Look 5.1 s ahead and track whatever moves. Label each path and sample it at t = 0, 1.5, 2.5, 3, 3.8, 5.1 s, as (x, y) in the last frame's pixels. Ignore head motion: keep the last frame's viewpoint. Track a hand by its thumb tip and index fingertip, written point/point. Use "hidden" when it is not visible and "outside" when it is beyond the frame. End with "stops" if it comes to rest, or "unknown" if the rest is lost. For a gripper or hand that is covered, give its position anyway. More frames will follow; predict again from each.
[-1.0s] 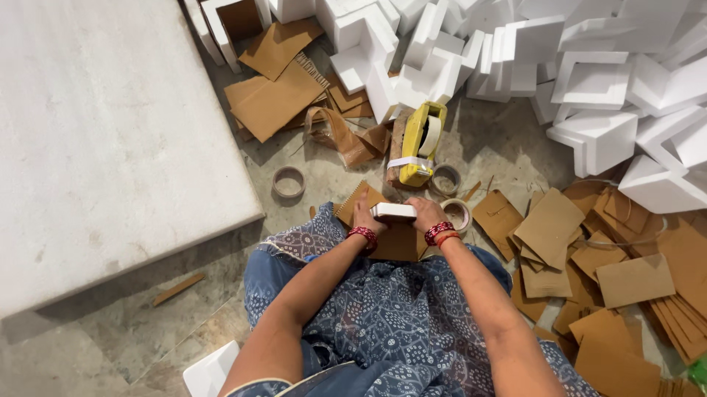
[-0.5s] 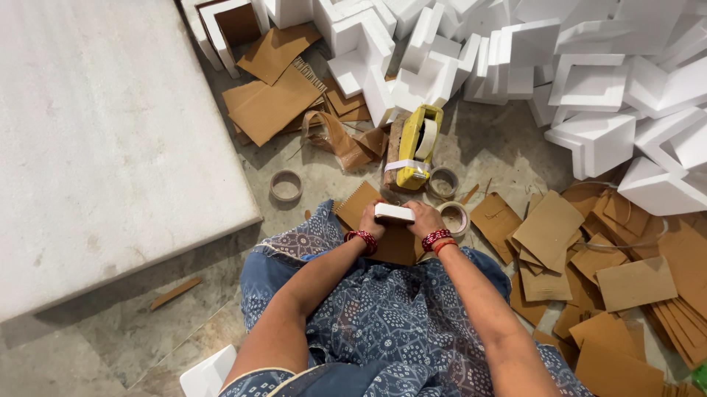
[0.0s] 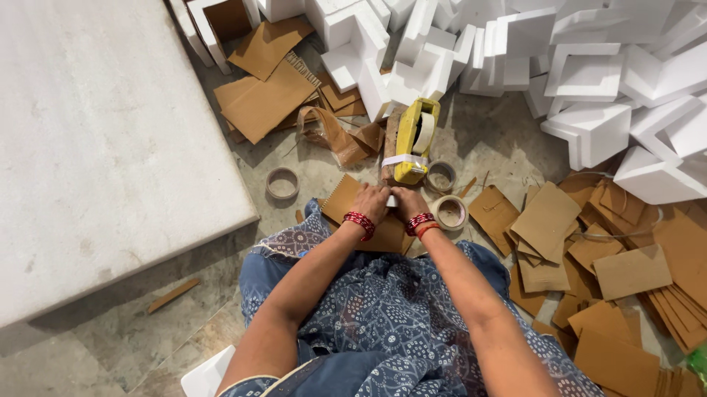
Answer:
white foam corner piece with cardboard lining: (390, 216) (402, 224) (407, 215) (404, 222) (402, 223) (407, 225)
left hand: (386, 204)/(388, 194) (397, 209)/(406, 200) (397, 210)/(408, 196) (393, 212)/(404, 200) (391, 213)/(402, 202) (402, 216)/(402, 206)
right hand: (391, 207)/(392, 194) (418, 159)/(421, 169) (415, 227)/(420, 223) (413, 213)/(418, 211) (414, 170)/(412, 175) (411, 216)/(413, 197)

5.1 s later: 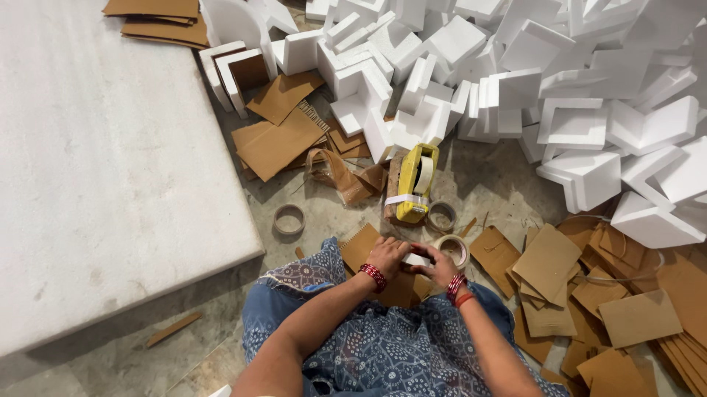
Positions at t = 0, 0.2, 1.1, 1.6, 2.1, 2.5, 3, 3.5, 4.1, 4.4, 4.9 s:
white foam corner piece with cardboard lining: (410, 270) (410, 272) (408, 269) (412, 273) (424, 271) (421, 274) (417, 274) (415, 284) (409, 264) (412, 271) (412, 273)
left hand: (405, 262)/(405, 251) (400, 260)/(406, 249) (398, 251)/(405, 240) (404, 252)/(416, 243) (411, 262)/(417, 249) (411, 268)/(421, 250) (395, 263)/(407, 252) (397, 266)/(408, 256) (396, 248)/(400, 228) (395, 254)/(411, 240) (396, 257)/(407, 247)
right hand: (414, 262)/(416, 242) (406, 267)/(414, 249) (447, 221)/(445, 221) (425, 214)/(428, 217) (414, 283)/(413, 284) (404, 274)/(403, 269) (414, 275)/(411, 274) (419, 230)/(416, 231) (414, 243)/(418, 240) (413, 243)/(419, 239) (407, 235)/(414, 226)

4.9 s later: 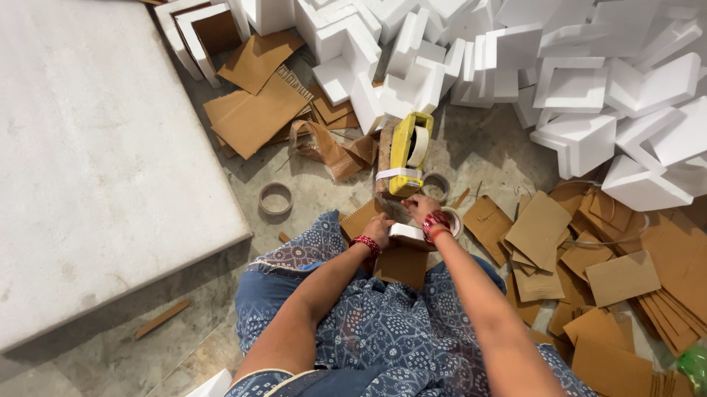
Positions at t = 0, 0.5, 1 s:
left hand: (388, 233)/(399, 223) (396, 232)/(401, 216) (397, 231)/(401, 209)
right hand: (399, 211)/(405, 201) (412, 243)/(416, 228) (421, 258)/(424, 262)

